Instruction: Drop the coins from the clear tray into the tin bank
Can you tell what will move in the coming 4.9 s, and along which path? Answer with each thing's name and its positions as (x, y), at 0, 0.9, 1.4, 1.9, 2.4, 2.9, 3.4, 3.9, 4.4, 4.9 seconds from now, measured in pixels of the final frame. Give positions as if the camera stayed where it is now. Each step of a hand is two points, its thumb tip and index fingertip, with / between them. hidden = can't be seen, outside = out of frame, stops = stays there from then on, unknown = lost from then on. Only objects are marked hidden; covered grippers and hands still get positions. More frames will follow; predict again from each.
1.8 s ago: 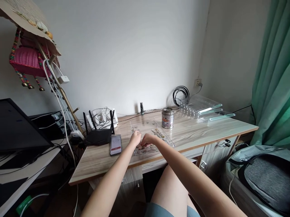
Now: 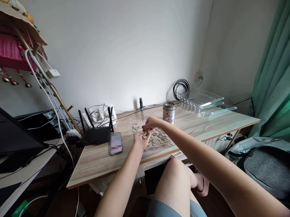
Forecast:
handful of mixed coins: (145, 137) (141, 136) (143, 130) (149, 126) (152, 129) (145, 124) (150, 128) (148, 122) (151, 128) (148, 122)
left hand: (140, 132)/(142, 130) (141, 130)/(141, 131) (146, 126)/(145, 127) (149, 122)/(150, 124) (152, 126)/(154, 126) (144, 120)/(145, 121) (150, 126)/(151, 124) (147, 119)/(150, 121) (151, 126)/(151, 124) (149, 120)/(151, 121)
right hand: (145, 127)/(148, 128) (157, 148)/(155, 146) (157, 139)/(159, 137) (148, 113)/(150, 116) (168, 103)/(170, 105) (144, 118)/(144, 120) (169, 102)/(169, 102) (151, 111)/(150, 111) (165, 102)/(165, 103) (155, 106)/(154, 106)

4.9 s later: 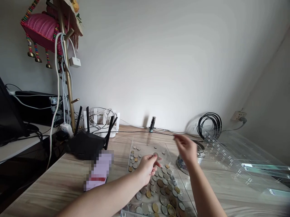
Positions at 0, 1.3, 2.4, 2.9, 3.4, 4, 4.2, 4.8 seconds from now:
handful of mixed coins: (155, 159) (153, 157) (157, 158) (156, 167) (153, 160) (151, 159) (150, 162) (154, 159)
left hand: (157, 155)/(160, 159) (153, 155)/(156, 155) (158, 155)/(160, 160) (156, 166)/(160, 162) (153, 157)/(155, 157) (153, 155)/(154, 155) (151, 158)/(153, 156) (156, 160)/(158, 159)
right hand: (174, 139)/(171, 138) (158, 148)/(155, 148) (164, 146)/(161, 147) (192, 140)/(191, 140) (167, 143)/(166, 144) (153, 155)/(151, 154) (161, 145)/(159, 145) (194, 143)/(193, 144)

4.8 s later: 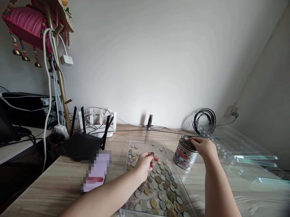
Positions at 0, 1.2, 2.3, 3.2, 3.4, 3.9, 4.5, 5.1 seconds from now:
handful of mixed coins: (151, 157) (152, 164) (151, 170) (148, 162) (149, 164) (150, 166) stops
left hand: (153, 157)/(155, 157) (155, 163)/(156, 160) (154, 169)/(157, 162) (148, 154)/(152, 156) (147, 152)/(152, 157) (149, 154)/(156, 159) (146, 147)/(155, 151) (149, 148)/(157, 154)
right hand: (190, 139)/(189, 140) (190, 138)/(190, 138) (194, 136)/(193, 135) (149, 157)/(149, 156) (151, 161)/(151, 159) (191, 138)/(190, 139) (153, 160)/(152, 159) (194, 140)/(192, 140)

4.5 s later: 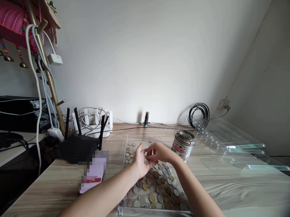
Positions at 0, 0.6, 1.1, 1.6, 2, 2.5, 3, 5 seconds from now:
left hand: (142, 144)/(151, 148) (145, 145)/(153, 150) (141, 143)/(150, 145) (143, 144)/(150, 145) (153, 154)/(157, 159) (169, 192)/(169, 180) (166, 179)/(162, 182) (141, 192)/(144, 194)
right hand: (150, 156)/(149, 155) (189, 134)/(187, 134) (167, 137)/(166, 138) (174, 132)/(174, 133) (182, 129)/(180, 126) (129, 153)/(127, 148) (160, 180)/(161, 180) (137, 203)/(138, 197)

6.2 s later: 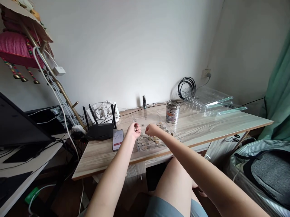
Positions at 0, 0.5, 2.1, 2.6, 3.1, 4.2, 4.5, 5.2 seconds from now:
handful of mixed coins: (136, 128) hidden (124, 121) (122, 122) hidden (145, 128) stops
left hand: (137, 123)/(136, 124) (128, 117)/(127, 121) (125, 117)/(126, 118) (121, 119)/(120, 117) unknown
right hand: (146, 136)/(146, 136) (145, 149)/(144, 146) (132, 129)/(131, 128) (128, 132)/(128, 130) (146, 120)/(148, 121) (156, 139)/(156, 137) (155, 142)/(156, 141) (161, 143)/(156, 142)

